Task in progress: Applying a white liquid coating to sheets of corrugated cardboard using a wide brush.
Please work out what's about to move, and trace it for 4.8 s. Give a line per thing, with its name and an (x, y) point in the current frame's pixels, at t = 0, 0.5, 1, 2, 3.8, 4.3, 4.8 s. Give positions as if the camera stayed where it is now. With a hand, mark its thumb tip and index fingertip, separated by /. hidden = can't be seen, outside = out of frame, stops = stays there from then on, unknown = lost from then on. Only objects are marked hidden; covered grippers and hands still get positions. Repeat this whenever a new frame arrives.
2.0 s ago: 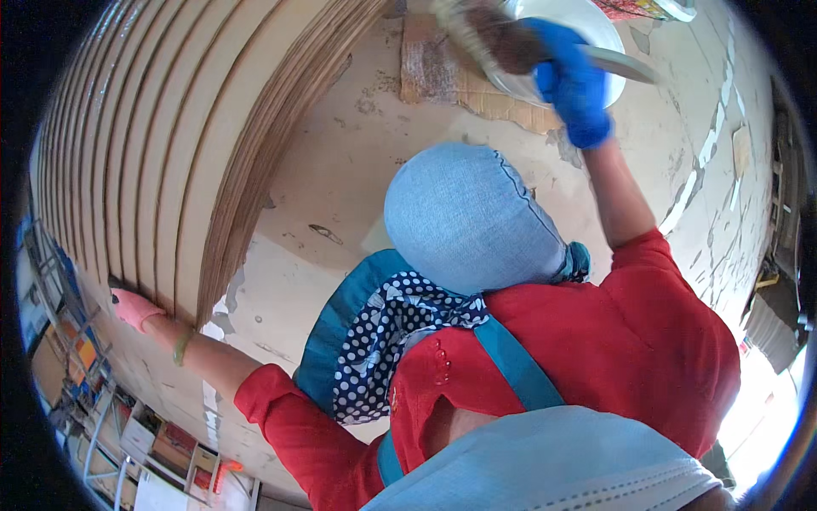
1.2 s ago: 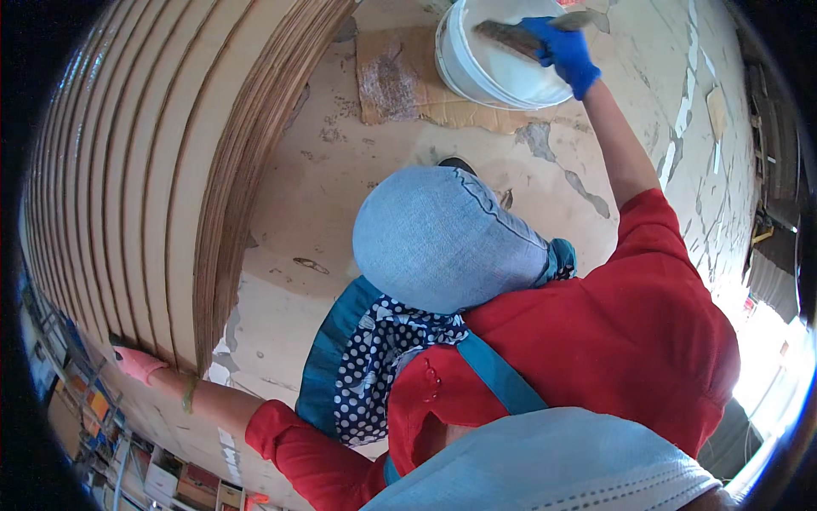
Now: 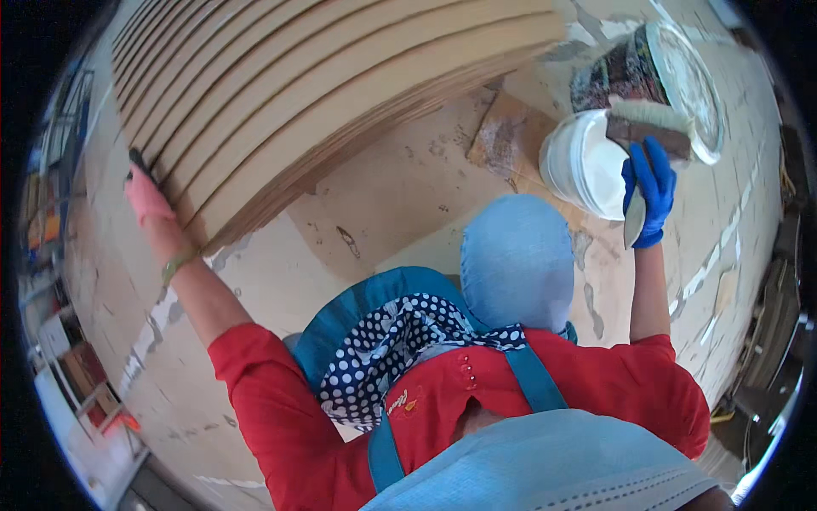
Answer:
wide brush with wooden handle: (646, 143) (343, 13) outside (193, 21) hidden (337, 13) outside
left hand: (132, 155)/(142, 167) (147, 133)/(142, 158) (143, 134)/(139, 152) (143, 136)/(139, 154) (142, 140)/(130, 135) (138, 156)/(126, 155) (147, 122)/(133, 120)
right hand: (631, 166)/(635, 149) outside outside (151, 11)/(178, 0) unknown

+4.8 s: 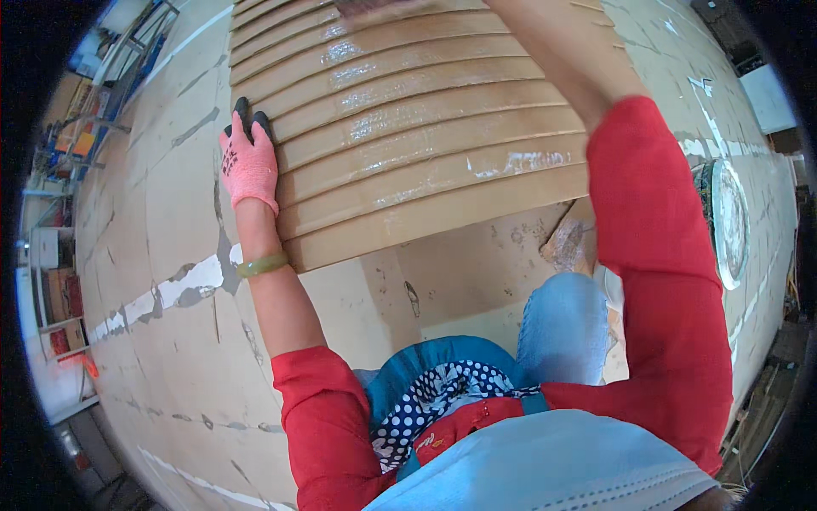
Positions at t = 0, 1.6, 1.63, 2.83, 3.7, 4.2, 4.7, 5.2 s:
wide brush with wooden handle: (383, 5) (565, 139) (571, 141) (579, 136) (557, 146) (544, 152) (463, 178) (395, 88)
left hand: (255, 122)/(236, 112) (222, 150)/(209, 139) (225, 146)/(212, 135) (218, 149)/(202, 140) (226, 142)/(212, 131) (218, 150)/(202, 142) (221, 147)/(205, 137) (234, 136)/(214, 133)
right hand: outside (559, 91)/(552, 98) (571, 96)/(562, 103) (583, 107)/(573, 105) (558, 10)/(549, 12) (527, 100)/(527, 93) (458, 163)/(466, 153) (408, 78)/(425, 75)

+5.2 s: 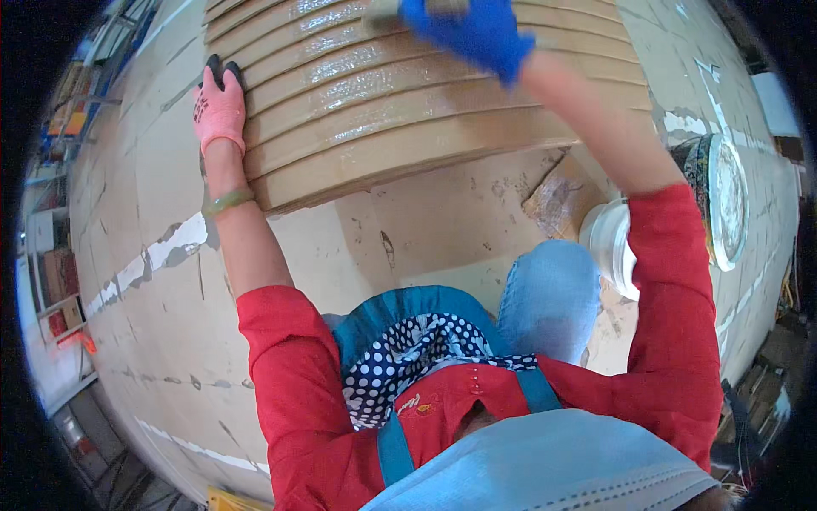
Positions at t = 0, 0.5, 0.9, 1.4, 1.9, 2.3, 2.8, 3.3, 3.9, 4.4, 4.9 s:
wide brush with wooden handle: (398, 13) (372, 46) (346, 83) (341, 56) outside outside outside outside (555, 7) (575, 41) (593, 78)
left hand: (231, 66)/(212, 65) (240, 59)/(219, 57) (235, 62)/(217, 60) (227, 70)/(207, 69) (226, 73)/(207, 71) (233, 65)/(213, 63) (229, 79)/(208, 78) (230, 72)/(207, 71) (217, 75)/(199, 73) (214, 73)/(194, 72) (203, 83)/(183, 85)
right hand: (412, 4)/(433, 3) outside (347, 54)/(349, 47) (335, 37)/(345, 25) outside outside outside unknown

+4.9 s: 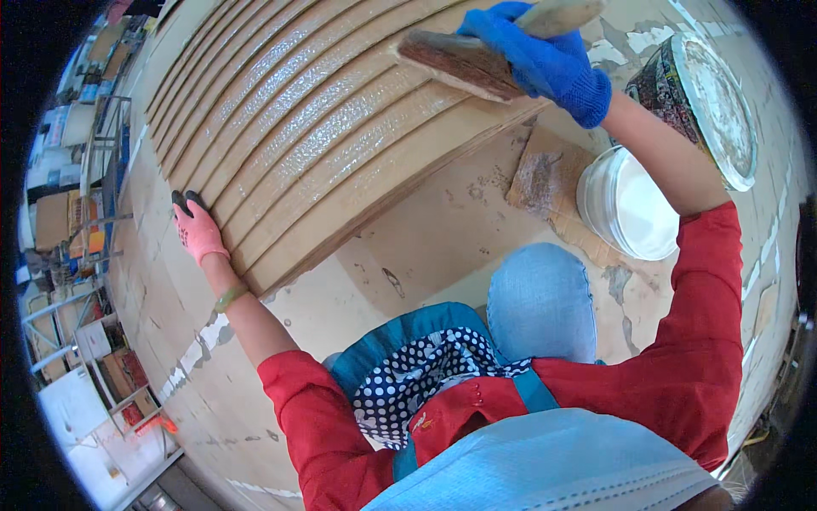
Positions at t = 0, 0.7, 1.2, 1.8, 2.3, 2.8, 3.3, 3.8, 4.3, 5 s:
wide brush with wooden handle: (475, 59) (441, 115) (340, 144) (415, 42) (435, 23) hidden hidden hidden hidden (514, 207)
left hand: (190, 196)/(176, 199) (192, 187)/(179, 190) (201, 177)/(188, 182) (200, 180)/(185, 184) (199, 178)/(187, 180) (206, 167)/(192, 172) (208, 162)/(194, 169) (204, 168)/(191, 173) (206, 168)/(193, 174) (198, 179)/(183, 188)
right hand: (472, 4)/(473, 17) (423, 73)/(440, 79) (335, 156)/(334, 144) (423, 18)/(425, 24) outside (231, 78)/(230, 71) (216, 69)/(222, 62) (221, 120)/(221, 113) (251, 183)/(248, 176) (514, 194)/(520, 193)

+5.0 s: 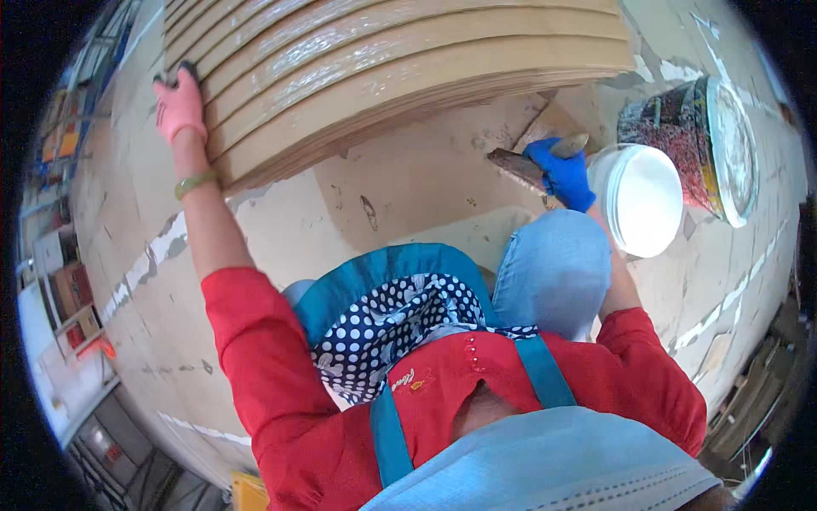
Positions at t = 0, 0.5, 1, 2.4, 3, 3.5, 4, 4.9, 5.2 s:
wide brush with wooden handle: (526, 166) (548, 162) stops
fanned stack of corrugated cardboard sheets: (357, 26) (357, 26) outside (360, 21) (346, 35) (359, 47) (326, 27) (353, 12) (357, 8)
left hand: (185, 67)/(165, 79) (220, 195)/(190, 166) (170, 171)/(191, 153) (163, 189)/(166, 176) (171, 162)/(174, 168) (175, 165)/(176, 175) (146, 202)/(160, 200) (174, 163)/(179, 166) (170, 168)/(174, 180)
right hand: (527, 154)/(532, 155) (563, 166)/(562, 162) (667, 60)/(655, 38) (641, 41)/(646, 30) (627, 19)/(621, 26) (627, 21)/(624, 10) (626, 16)/(618, 17) (618, 10)/(614, 22) (624, 9)/(620, 27)

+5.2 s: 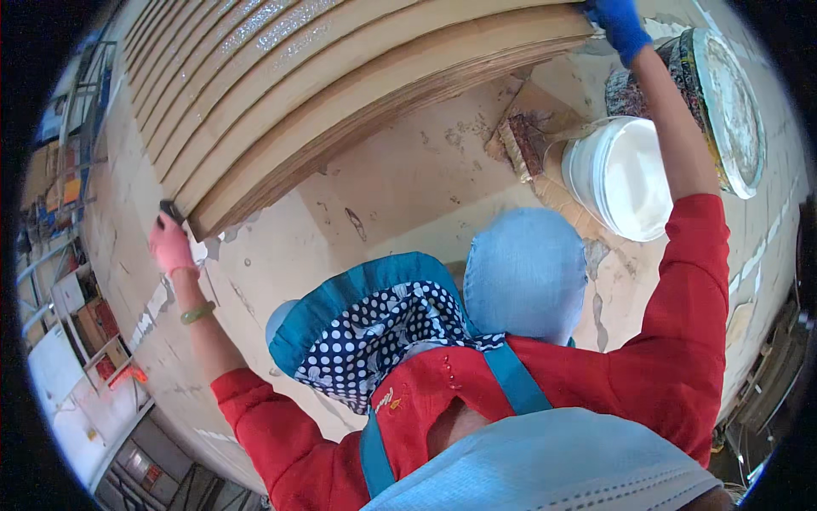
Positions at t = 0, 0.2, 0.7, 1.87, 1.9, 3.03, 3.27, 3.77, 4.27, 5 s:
fanned stack of corrugated cardboard sheets: (287, 38) (289, 51) (271, 56) (309, 55) (293, 60) (287, 33) (288, 42) (280, 43) (276, 48) (304, 65)
left hand: (161, 219)/(169, 226) (178, 226)/(198, 233) (156, 237)/(161, 222) (154, 188)/(166, 177) (157, 183)/(170, 173) (161, 173)/(162, 172) (160, 173)/(162, 174) (177, 222)/(192, 232) (165, 239)/(167, 233) (165, 205)/(167, 212)
right hand: outside outside/(595, 18) outside outside outside outside outside (571, 29)/(564, 14) outside/(588, 2) outside

